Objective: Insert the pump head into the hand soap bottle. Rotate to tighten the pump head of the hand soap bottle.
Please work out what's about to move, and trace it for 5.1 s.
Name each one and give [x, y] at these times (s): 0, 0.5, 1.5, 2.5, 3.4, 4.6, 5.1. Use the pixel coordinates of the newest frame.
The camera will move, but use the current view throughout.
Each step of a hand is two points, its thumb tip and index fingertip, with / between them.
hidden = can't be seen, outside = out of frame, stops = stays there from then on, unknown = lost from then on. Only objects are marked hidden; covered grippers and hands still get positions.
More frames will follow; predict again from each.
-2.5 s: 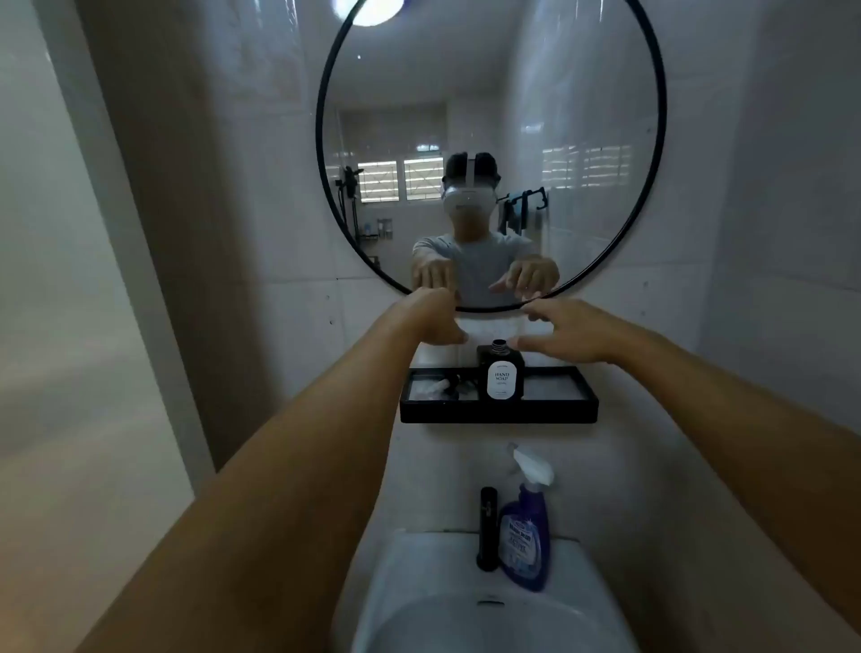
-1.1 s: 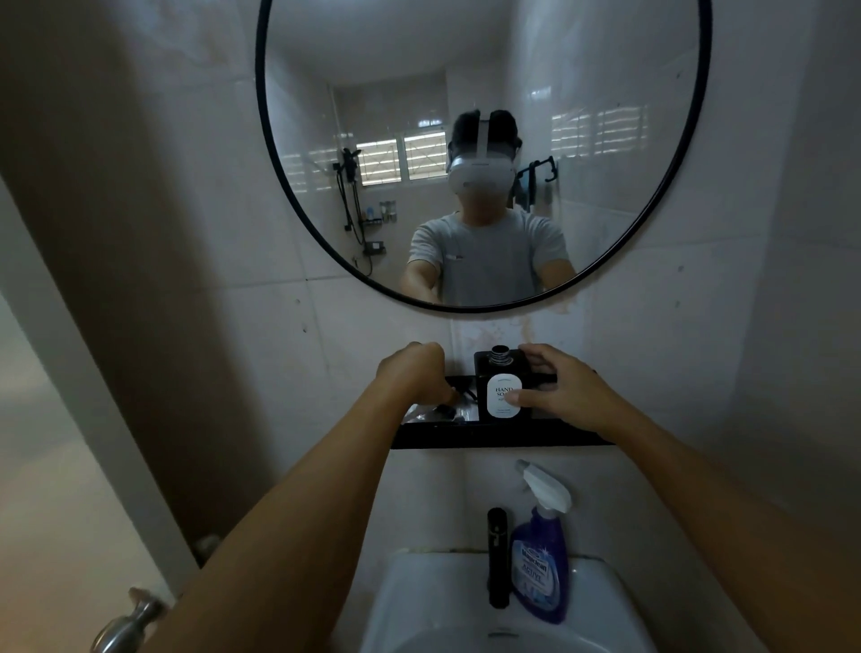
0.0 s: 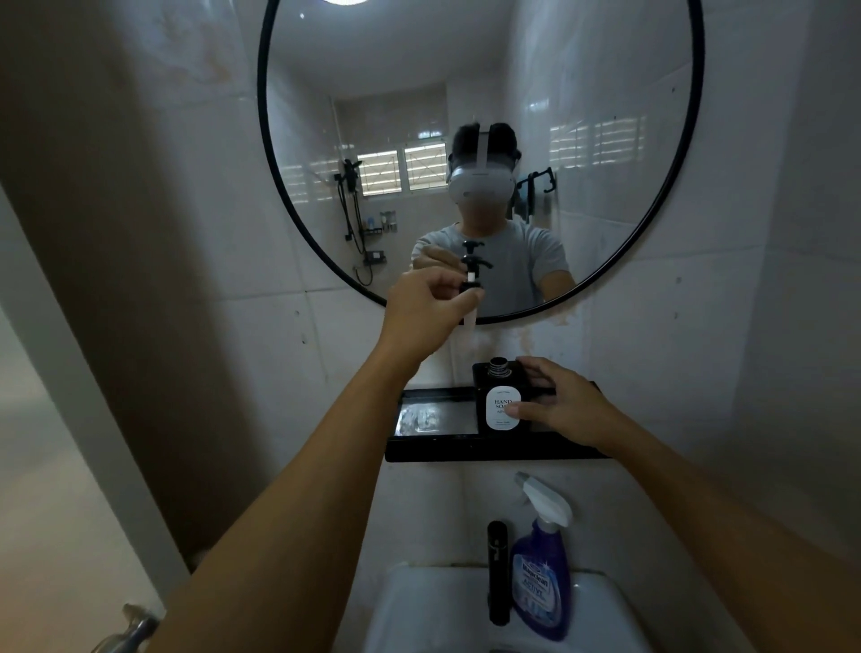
black soap pump head with tube: [472, 284] [489, 290] [496, 324] [495, 324] [498, 351] stops
left hand: [477, 293]/[469, 294] [493, 299]/[483, 296] [497, 330]/[492, 319] [497, 330]/[488, 318] [500, 363]/[488, 348] stops

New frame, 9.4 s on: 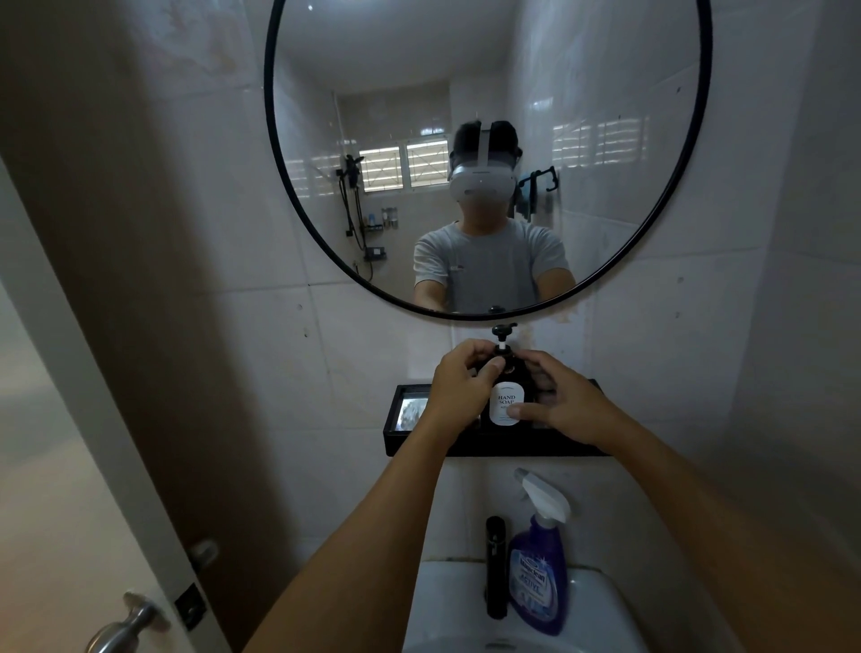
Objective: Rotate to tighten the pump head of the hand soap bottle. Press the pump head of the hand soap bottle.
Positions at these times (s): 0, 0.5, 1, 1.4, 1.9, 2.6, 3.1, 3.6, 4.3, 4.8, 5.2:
left hand: [497, 360]/[497, 352] [500, 360]/[495, 354] [507, 362]/[495, 356] [518, 360]/[494, 350] [513, 361]/[495, 350] [499, 358]/[500, 353] [499, 360]/[498, 354] [510, 361]/[497, 357] [506, 360]/[503, 355] [506, 362]/[502, 357] [497, 368]/[487, 332]

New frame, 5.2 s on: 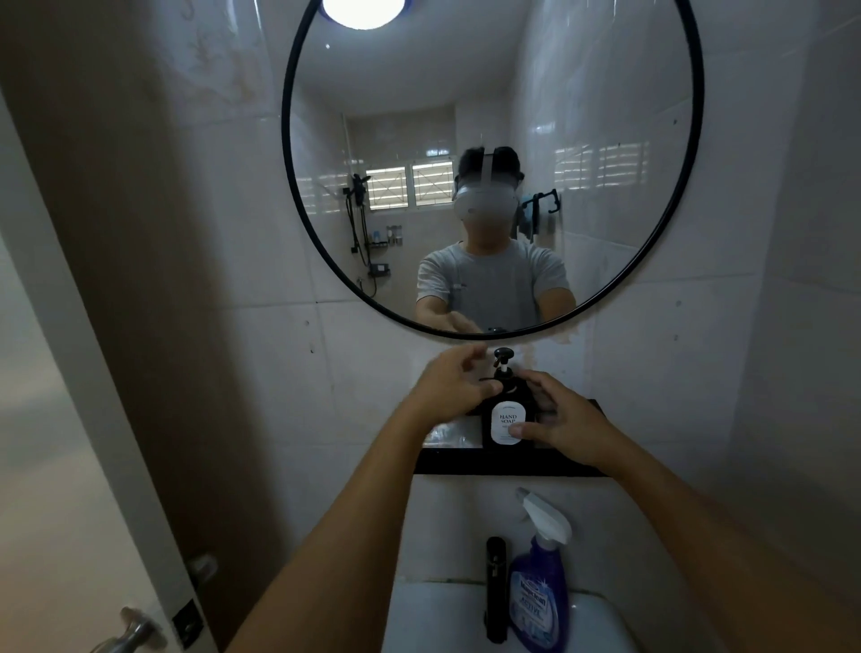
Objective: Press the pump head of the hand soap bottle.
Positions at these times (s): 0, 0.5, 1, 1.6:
left hand: [499, 387]/[490, 351] [484, 357]/[526, 340] [491, 367]/[514, 351] [506, 365]/[518, 347]

